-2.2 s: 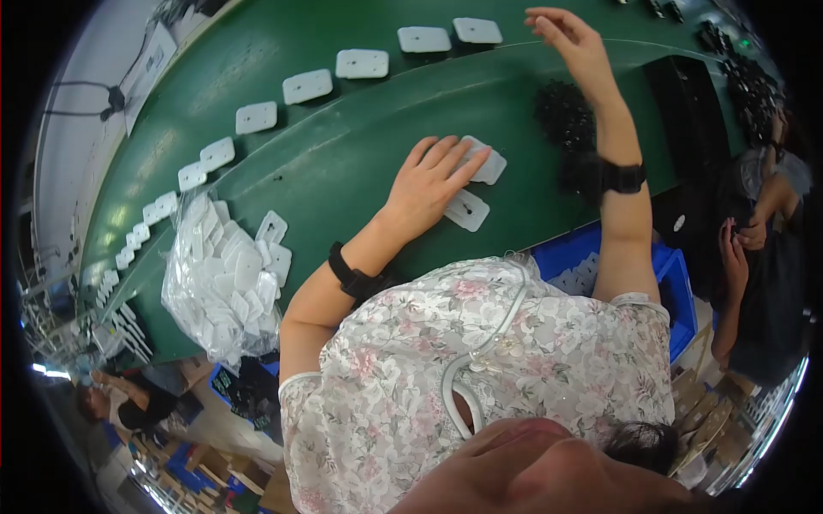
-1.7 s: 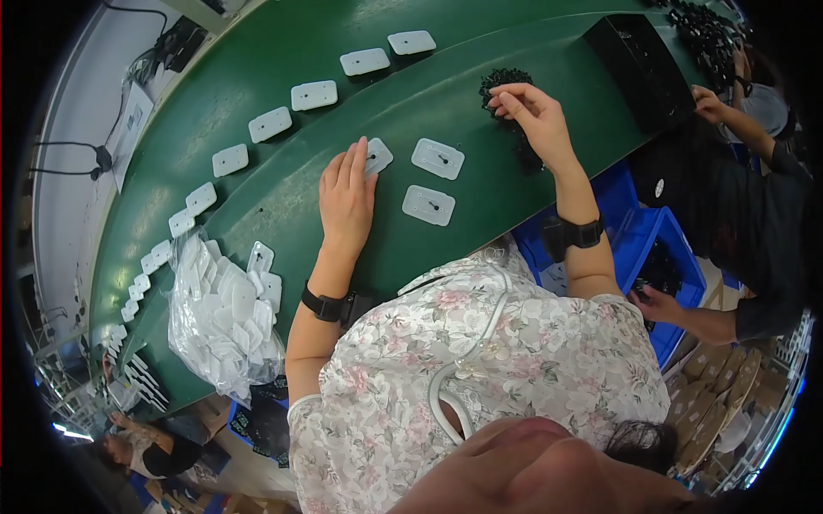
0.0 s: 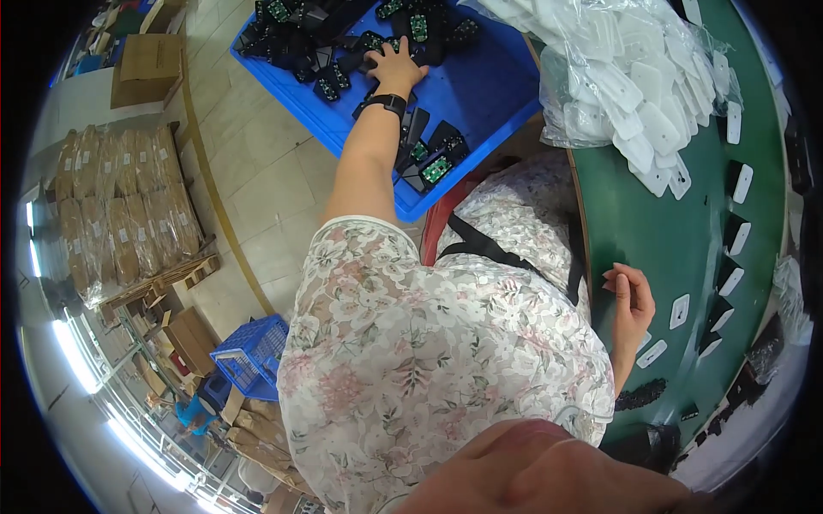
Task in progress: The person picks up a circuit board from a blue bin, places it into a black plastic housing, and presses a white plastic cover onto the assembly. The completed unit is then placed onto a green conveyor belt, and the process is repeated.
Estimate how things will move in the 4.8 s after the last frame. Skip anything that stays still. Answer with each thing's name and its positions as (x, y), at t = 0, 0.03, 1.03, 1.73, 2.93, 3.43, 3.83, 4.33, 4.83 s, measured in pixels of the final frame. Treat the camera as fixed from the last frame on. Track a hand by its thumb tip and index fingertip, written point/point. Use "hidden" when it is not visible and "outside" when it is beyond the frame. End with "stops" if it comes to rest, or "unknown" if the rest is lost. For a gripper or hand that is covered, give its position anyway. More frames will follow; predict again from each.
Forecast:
black housing with circuit board: hidden hidden hidden hidden (685, 204) (679, 237) (681, 249) (705, 340) (667, 344)
black housing with circuit board: hidden hidden hidden hidden (646, 241) (665, 246) (667, 256) stops
black housing with circuit board: hidden hidden hidden hidden (655, 181) (655, 199) (655, 210) (666, 218) (666, 218)
left hand: (428, 68)/(403, 36) (426, 68)/(402, 36) (404, 72)/(394, 43) (400, 65)/(396, 32) (662, 230)/(683, 171) (643, 211)/(699, 219) (624, 223)/(683, 226) (660, 282)/(694, 289) (658, 283)/(685, 294)
right hand: (619, 275)/(614, 265) (620, 274)/(615, 265) (622, 273)/(617, 264) (624, 269)/(620, 260) (675, 298)/(680, 240) (665, 266)/(681, 246) (671, 271)/(701, 252) (699, 338)/(710, 339) (660, 347)/(679, 344)

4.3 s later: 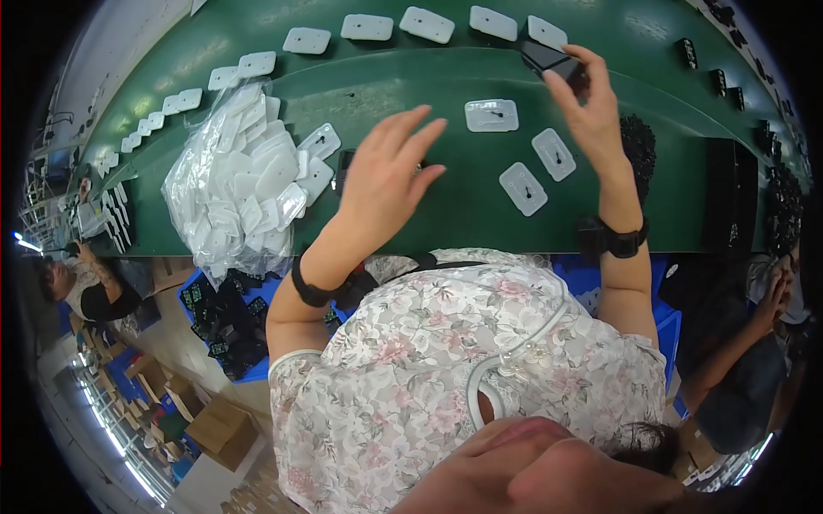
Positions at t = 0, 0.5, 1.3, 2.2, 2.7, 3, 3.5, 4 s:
white plastic cover: (491, 116) (492, 113) (472, 124) (519, 93) (591, 49) (565, 46) (546, 42) (546, 42)
black housing with circuit board: (550, 63) (574, 111) (492, 113) (507, 81) (570, 42) (540, 47) hidden hidden
left hand: (431, 165)/(435, 118) (477, 132)/(491, 94) (445, 130)/(474, 92) (495, 111)/(487, 90) (512, 162)/(516, 125) (498, 220)/(531, 185) (485, 206)/(511, 182) (487, 200)/(512, 169)
right hand: (544, 76)/(553, 52) (578, 122)/(578, 91) (516, 120)/(502, 91) (522, 93)/(521, 66) (593, 47)/(587, 31) (570, 46)/(563, 37) (643, 26)/(659, 21) (643, 48)/(655, 38)

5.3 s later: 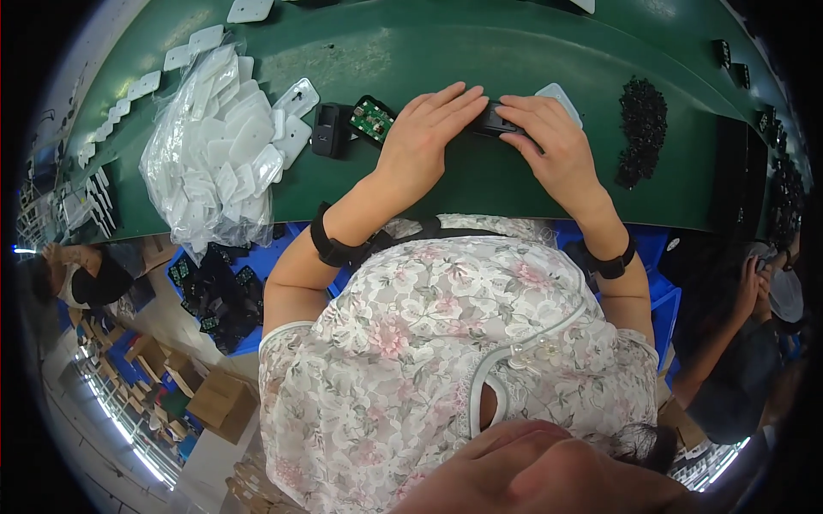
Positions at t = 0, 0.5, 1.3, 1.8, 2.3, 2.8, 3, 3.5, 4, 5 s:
white plastic cover: hidden hidden (625, 6) outside stops
white plastic cover: (559, 102) (559, 102) (563, 119) (550, 108) (530, 102) (533, 98) (526, 98) (514, 105) (571, 67) (648, 22)
black housing with circuit board: (492, 118) (499, 118) (601, 3) (587, 8) stops
black housing with circuit board: hidden hidden hidden hidden (717, 48) (609, 50) (578, 84) (531, 92) (526, 98) (641, 5)
left hand: (443, 128)/(483, 98) (466, 140)/(488, 97) (533, 129)/(572, 97) (521, 125)/(551, 91) (503, 122)/(525, 83) (505, 116)/(531, 72) (502, 114)/(526, 70) (483, 103)/(506, 61) (476, 117)/(511, 87) (505, 127)/(518, 99)
right hand: (511, 136)/(506, 110) (514, 127)/(509, 99) (619, 1)/outside outside (706, 42)/(723, 39) (613, 65)/(623, 31) (587, 101)/(600, 69) (554, 110)/(553, 75) (540, 116)/(534, 81) (649, 17)/outside

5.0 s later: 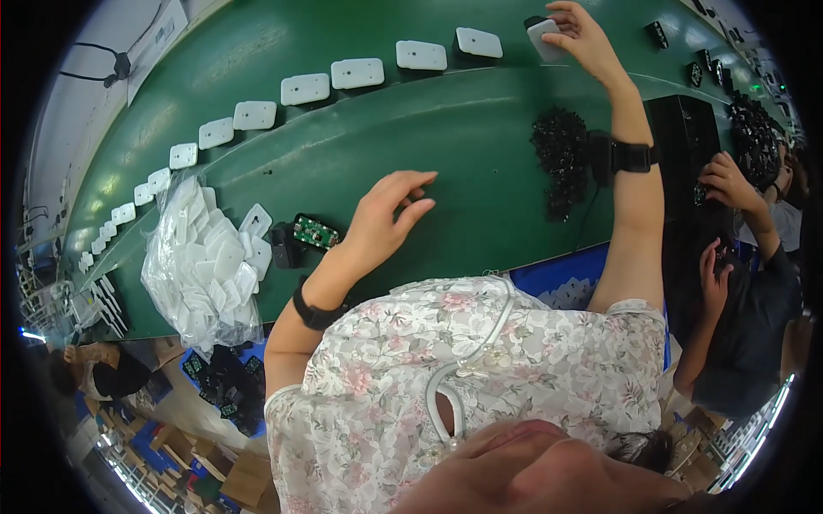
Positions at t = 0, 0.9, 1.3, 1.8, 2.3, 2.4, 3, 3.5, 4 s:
white plastic cover: (545, 40) (528, 40) stops
black housing with circuit board: (316, 233) (316, 233) (346, 235) (352, 209) (350, 197) (345, 205) (344, 190) stops
black housing with circuit board: (534, 24) (524, 49) stops
black housing with circuit board: hidden (660, 35) (645, 26) (631, 17) (453, 138) (428, 162) (401, 189) stops
left hand: (425, 204)/(431, 175) (331, 223)/(362, 191) (374, 237)/(343, 188) (356, 222)/(344, 180) (367, 212)/(341, 172) (364, 219)/(335, 182) (386, 232)/(399, 217) (379, 231)/(398, 223) (377, 232)/(400, 226)
right hand: (547, 32)/(545, 10) (577, 17)/(578, 12) (639, 26)/(652, 20) (628, 18)/(642, 15) (469, 117)/(460, 97) (447, 146)/(439, 125) (679, 224)/(684, 221) (540, 282)/(545, 275) (510, 309)/(518, 299)

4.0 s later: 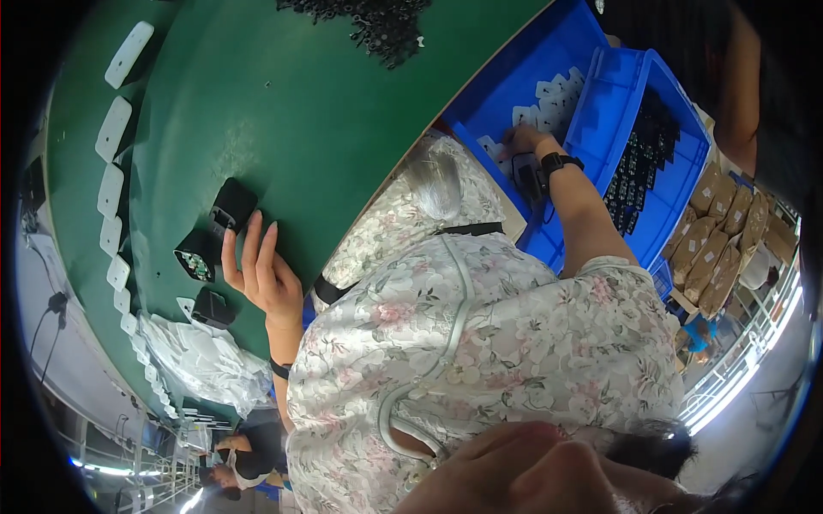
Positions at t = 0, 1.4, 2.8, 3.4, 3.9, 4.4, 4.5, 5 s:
black housing with circuit board: (195, 258) (195, 258) (176, 267) (173, 94) (193, 91) (148, 215) (156, 218) (164, 206)
black housing with circuit board: (233, 204) (237, 195) (275, 291) stops
bunch of white plastic covers: (525, 121) (379, 106) (222, 248) stops
white plastic cover: hidden hidden (167, 254) (183, 205) (171, 197) (165, 229) (174, 238) (163, 218)
left hand: (262, 244)/(270, 224) (290, 212)/(254, 185) (214, 253)/(147, 264) (199, 221)/(159, 183) (201, 202)/(140, 206) (192, 234)/(138, 233) (192, 241)/(144, 228) (200, 229)/(160, 209)
right hand: (501, 159)/(506, 141) (412, 123)/(380, 69) (180, 236)/(137, 248) (188, 109)/(176, 55) (223, 80)/(181, 59) (163, 181)/(125, 197) (170, 188)/(134, 204) (184, 187)/(149, 196)

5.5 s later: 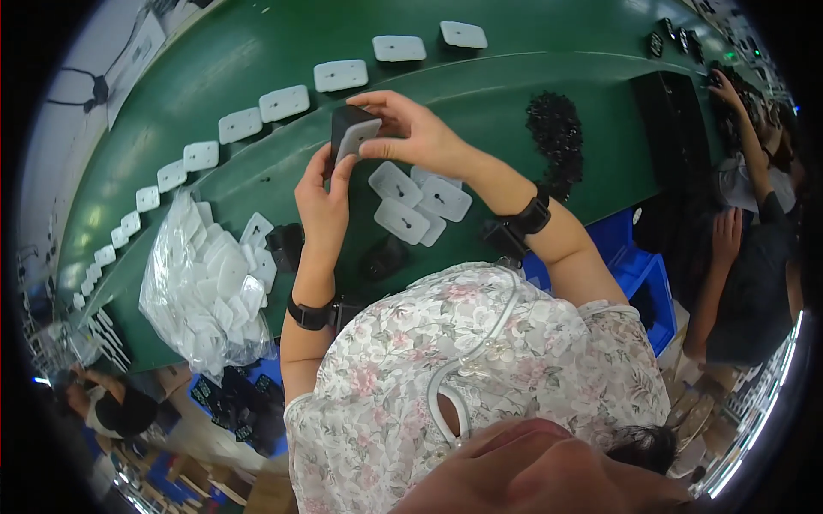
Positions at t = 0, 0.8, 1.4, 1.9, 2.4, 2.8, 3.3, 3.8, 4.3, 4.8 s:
black housing with circuit board: (347, 127) (490, 40) (472, 42) stops
black housing with circuit board: (382, 258) (382, 258) (382, 258) (368, 243) (447, 111) (399, 127) (364, 158) (360, 163) (387, 117) (540, 32)
white plastic cover: (359, 139) (508, 34) (486, 31) stops
white plastic cover: (395, 184) (395, 184) (395, 184) (395, 184) (392, 187) (362, 161) (373, 153) (384, 145) (397, 137) (554, 45)
left hand: (353, 158)/(338, 140) (352, 186)/(346, 168) (360, 219)/(350, 192) (376, 249)/(360, 221) (373, 193)/(392, 157) (365, 179)/(352, 139) (338, 192)/(352, 153) (347, 196)/(354, 159) (379, 155)/(379, 146) (388, 183)/(389, 163)
right hand: (363, 145)/(353, 103) (507, 31)/(500, 19) (484, 48)/(480, 41) (400, 257)/(367, 233) (477, 110)/(450, 86) (418, 140)/(405, 104) (392, 159)/(367, 145) (392, 162)/(366, 150) (401, 146)/(391, 100) (552, 40)/(547, 21)

